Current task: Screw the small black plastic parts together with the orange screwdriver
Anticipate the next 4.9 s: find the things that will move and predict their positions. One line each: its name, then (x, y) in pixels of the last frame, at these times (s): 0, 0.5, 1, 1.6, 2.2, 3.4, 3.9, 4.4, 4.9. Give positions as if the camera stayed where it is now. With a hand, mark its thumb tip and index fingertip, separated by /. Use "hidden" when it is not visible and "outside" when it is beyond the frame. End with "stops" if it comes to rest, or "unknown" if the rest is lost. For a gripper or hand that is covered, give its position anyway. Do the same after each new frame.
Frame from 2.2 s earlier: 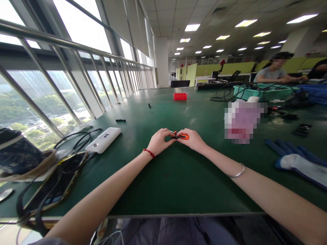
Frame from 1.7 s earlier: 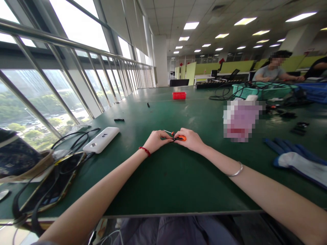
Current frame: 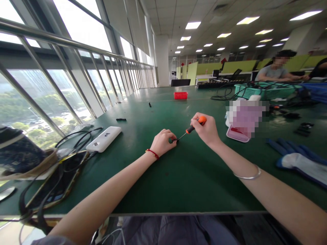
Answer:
small black plastic part: (176, 141) (176, 141) (176, 141) (176, 140) (176, 137) (145, 125) (128, 134) stops
left hand: (175, 142)/(176, 142) (175, 142)/(176, 142) (175, 141)/(176, 141) (175, 141)/(176, 141) (175, 138)/(176, 137) (147, 128)/(146, 128) (131, 129)/(128, 131) (130, 130)/(126, 132) (130, 131)/(125, 133)
right hand: (192, 120)/(194, 126) (191, 120)/(194, 127) (187, 121)/(191, 121) (186, 127)/(187, 120) (184, 129)/(184, 129) (190, 130)/(188, 132) (188, 133)/(186, 133) stops

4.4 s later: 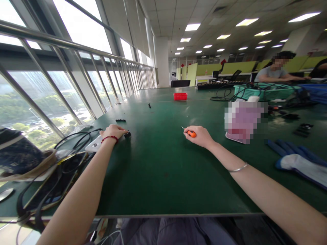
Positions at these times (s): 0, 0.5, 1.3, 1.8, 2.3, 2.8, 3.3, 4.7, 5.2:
orange and black screwdriver: (189, 132) (189, 133) (189, 133) (194, 121) (196, 126) (193, 127) (193, 127) (185, 122) (188, 123)
small black plastic part: (127, 135) (127, 135) (127, 135) (144, 132) (179, 142) stops
left hand: (129, 131)/(125, 133) (129, 132)/(125, 134) (129, 132)/(125, 133) (144, 132)/(144, 133) (179, 143)/(178, 143) stops
right hand: (186, 135)/(184, 135) (186, 135)/(184, 136) (186, 136)/(184, 136) (192, 120)/(192, 119) (195, 117)/(198, 122) (191, 120)/(195, 125) (191, 115)/(195, 125) (181, 111)/(186, 117) (184, 112)/(187, 118)

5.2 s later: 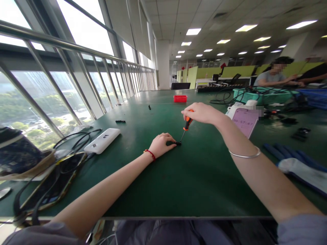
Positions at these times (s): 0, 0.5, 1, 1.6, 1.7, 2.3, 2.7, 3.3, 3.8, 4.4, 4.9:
right hand: (183, 114)/(186, 120) (185, 121)/(185, 118) (181, 114)/(184, 118) (181, 118)/(182, 117) (179, 114)/(184, 119) (180, 119)/(182, 119) (180, 115)/(184, 121) (180, 116)/(183, 120) stops

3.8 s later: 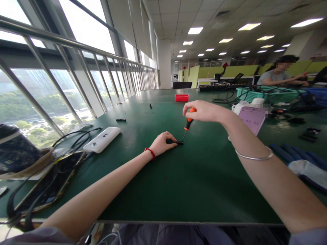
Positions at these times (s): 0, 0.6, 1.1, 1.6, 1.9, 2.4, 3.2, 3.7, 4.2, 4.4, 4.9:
orange and black screwdriver: (189, 125) (188, 125) (188, 124) (188, 123) (183, 123) stops
right hand: (183, 116)/(185, 118) (183, 117)/(186, 121) (183, 116)/(184, 116) (180, 113)/(188, 120) (177, 114)/(185, 120) (178, 114)/(184, 120) (173, 115)/(177, 117) (176, 114)/(177, 114) (175, 114)/(179, 117) stops

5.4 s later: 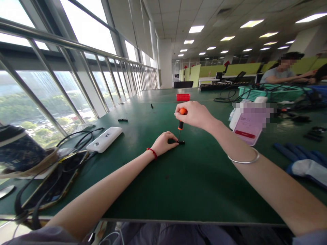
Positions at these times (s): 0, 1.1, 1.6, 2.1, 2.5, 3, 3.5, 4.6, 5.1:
orange and black screwdriver: (181, 125) (181, 124) (182, 125) (188, 133) (183, 131) (182, 135) (181, 136) (183, 137) (198, 126)
small black plastic part: (181, 142) (180, 143) (180, 143) (179, 137) (179, 136) (180, 138) (180, 140) (179, 141) (179, 143)
left hand: (178, 144)/(178, 143) (177, 144)/(177, 143) (177, 144)/(177, 143) (175, 140)/(176, 139) (175, 137)/(175, 137) (178, 140)/(179, 139) (178, 141)/(181, 141) (177, 142)/(180, 141) (178, 143)/(178, 143)
right hand: (176, 115)/(179, 117) (177, 118)/(178, 114) (176, 117)/(179, 121) (191, 135)/(185, 130) (183, 139)/(181, 134) (181, 141)/(180, 139) (182, 143)/(180, 140) (182, 143)/(181, 141) (201, 118)/(199, 126)

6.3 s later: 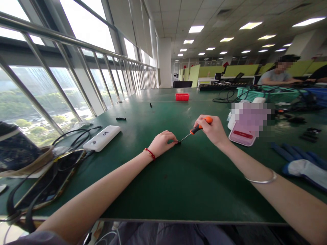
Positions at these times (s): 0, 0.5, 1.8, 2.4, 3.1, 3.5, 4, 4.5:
orange and black screwdriver: (196, 129) (196, 129) (193, 126) (193, 128) (183, 136) (184, 137) (188, 132) (190, 131)
left hand: (178, 143)/(177, 144) (177, 143)/(177, 145) (177, 143)/(177, 146) (177, 143)/(177, 144) (177, 139)/(179, 136) (177, 140)/(179, 139) (177, 143)/(177, 143) (177, 148)/(180, 148)
right hand: (197, 120)/(196, 129) (196, 118)/(197, 129) (190, 124)/(196, 120) (192, 128)/(191, 123) (180, 142)/(180, 139) (181, 141)/(180, 139) (183, 138)/(184, 136) (188, 135)/(186, 134)

